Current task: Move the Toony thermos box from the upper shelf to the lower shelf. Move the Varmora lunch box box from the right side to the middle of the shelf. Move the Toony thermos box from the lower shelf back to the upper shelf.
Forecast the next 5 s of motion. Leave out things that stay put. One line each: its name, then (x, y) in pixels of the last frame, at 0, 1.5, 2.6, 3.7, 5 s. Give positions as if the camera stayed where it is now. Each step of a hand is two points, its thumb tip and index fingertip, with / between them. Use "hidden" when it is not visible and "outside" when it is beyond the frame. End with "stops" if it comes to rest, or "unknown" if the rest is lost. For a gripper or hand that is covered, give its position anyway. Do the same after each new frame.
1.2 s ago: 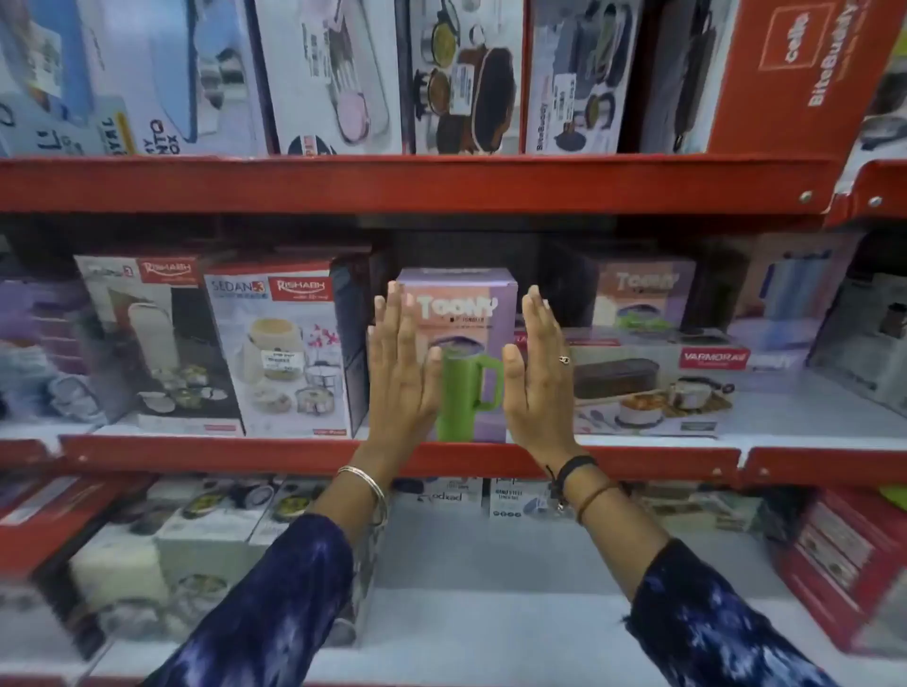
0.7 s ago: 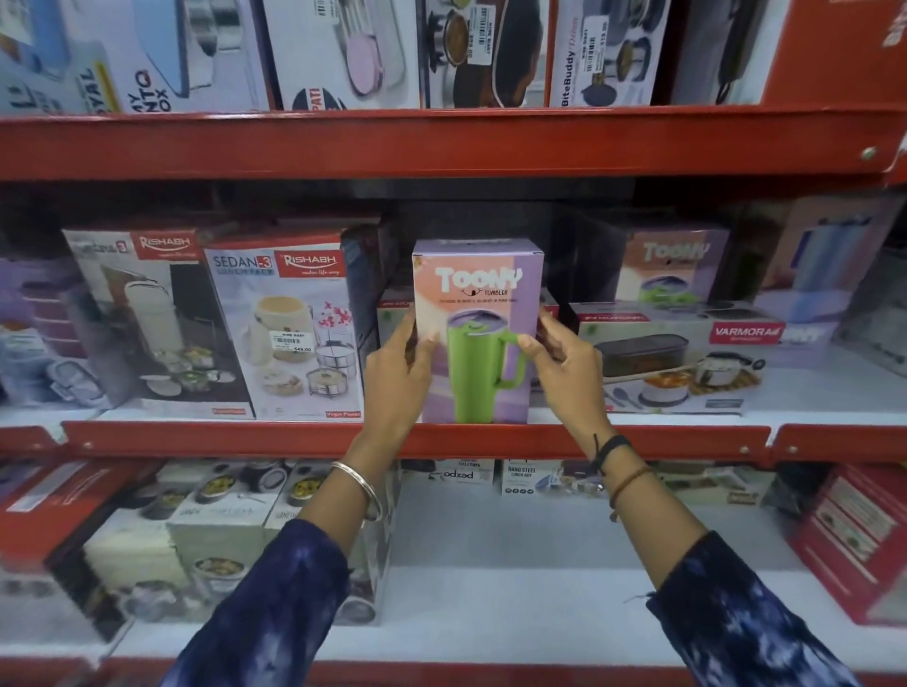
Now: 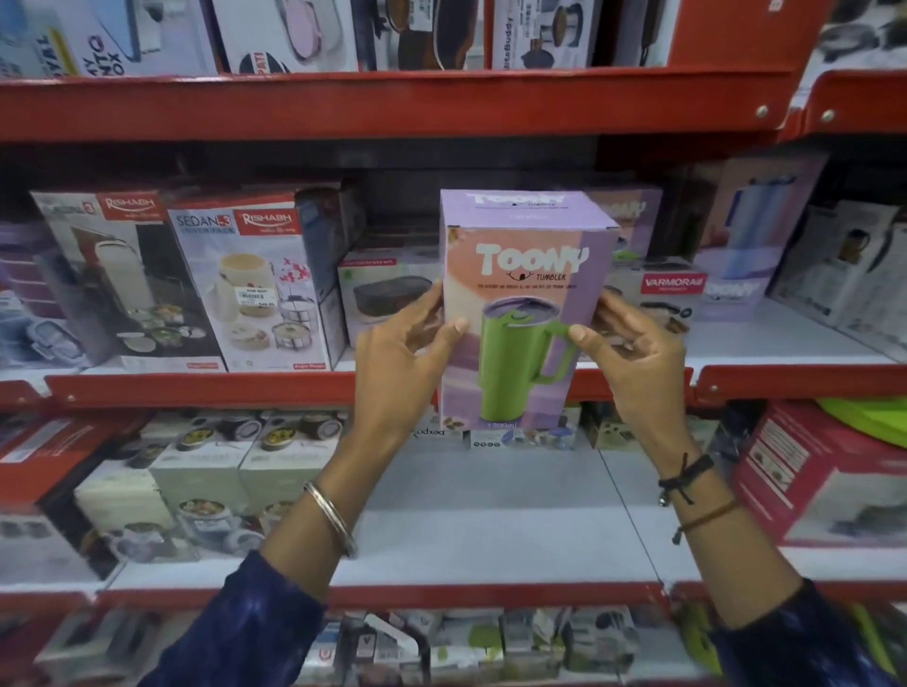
purple Toony box with green tumbler picture: (519, 316) (538, 492) stops
white Varmora lunch box carton: (652, 297) (652, 297) (593, 305) (425, 313) (417, 322)
left hand: (464, 321)/(438, 280) (513, 469)/(501, 441) (485, 326)/(471, 292) (383, 342)/(353, 302) (496, 513)/(480, 470)
right hand: (572, 329)/(596, 283) (607, 477)/(613, 450) (693, 325)/(709, 294) (501, 335)/(519, 300) (588, 491)/(589, 473)

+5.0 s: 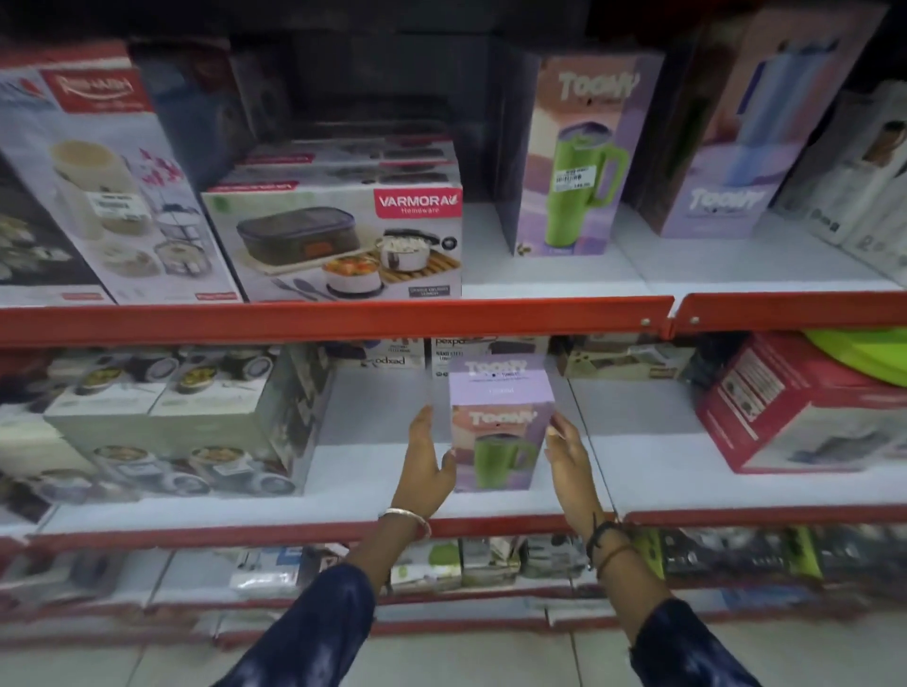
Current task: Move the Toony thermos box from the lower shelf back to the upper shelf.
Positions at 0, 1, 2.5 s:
purple Toony box with green tumbler picture: (499, 431) (517, 374) (598, 187)
left hand: (447, 455)/(431, 409) (449, 374)/(447, 332) (539, 230)/(568, 148)
right hand: (546, 430)/(549, 410) (586, 372)/(599, 327) (610, 230)/(652, 148)

